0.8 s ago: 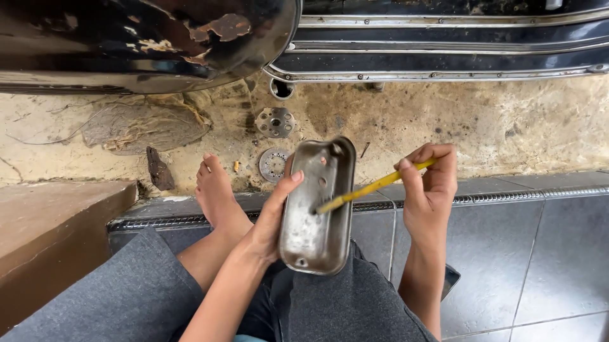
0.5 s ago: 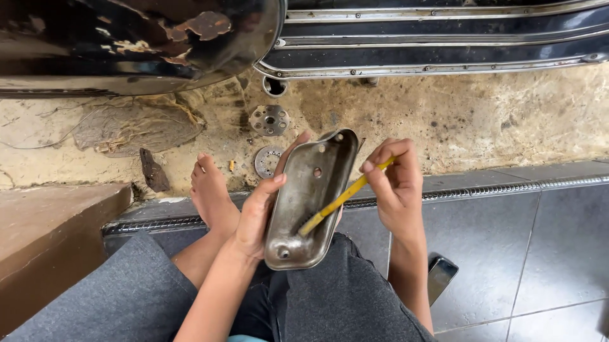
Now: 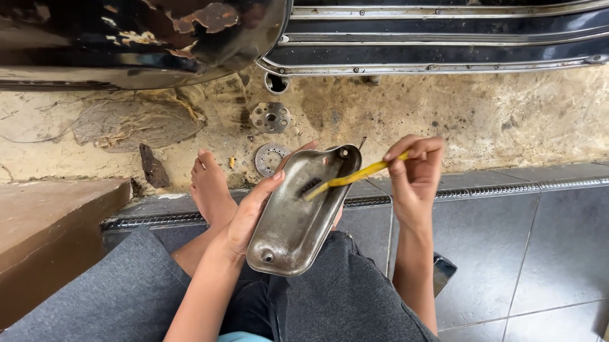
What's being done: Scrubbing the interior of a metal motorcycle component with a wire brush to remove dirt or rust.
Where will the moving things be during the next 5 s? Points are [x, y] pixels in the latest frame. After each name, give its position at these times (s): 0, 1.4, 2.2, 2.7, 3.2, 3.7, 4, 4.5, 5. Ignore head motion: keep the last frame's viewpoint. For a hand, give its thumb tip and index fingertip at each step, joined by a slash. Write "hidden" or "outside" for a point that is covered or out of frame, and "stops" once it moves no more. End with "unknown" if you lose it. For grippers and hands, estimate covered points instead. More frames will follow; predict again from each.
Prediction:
yellow wire brush: [358, 175] [356, 174] [342, 202] [352, 178] [339, 197] [346, 180] [352, 174] [340, 205] [353, 178]
left hand: [282, 170]/[305, 170] [282, 171]/[309, 175] [290, 162]/[324, 162] [279, 168]/[310, 174] [291, 159]/[322, 165] [282, 173]/[307, 179] [285, 172]/[309, 180] [292, 157]/[323, 167] [284, 175]/[309, 177]
right hand: [395, 155]/[412, 156] [391, 156]/[410, 170] [359, 175]/[383, 181] [385, 154]/[404, 166] [363, 169]/[383, 179] [377, 157]/[395, 173] [388, 154]/[406, 170] [355, 178]/[382, 190] [390, 156]/[408, 177]

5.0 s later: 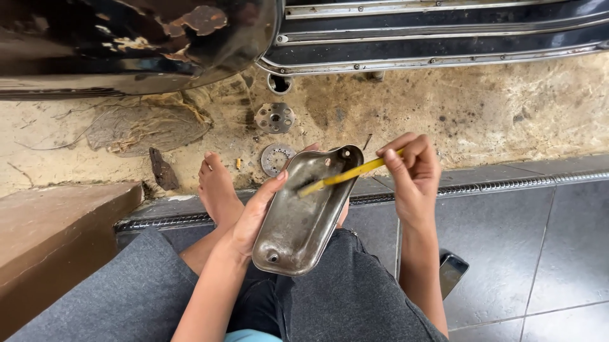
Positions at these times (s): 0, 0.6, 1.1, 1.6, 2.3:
yellow wire brush: [352, 173] [346, 191] [346, 180] [337, 203] [355, 181]
right hand: [389, 149]/[408, 169] [375, 164]/[396, 181] [377, 157]/[398, 177] [348, 186]/[377, 198] [376, 164]/[397, 185]

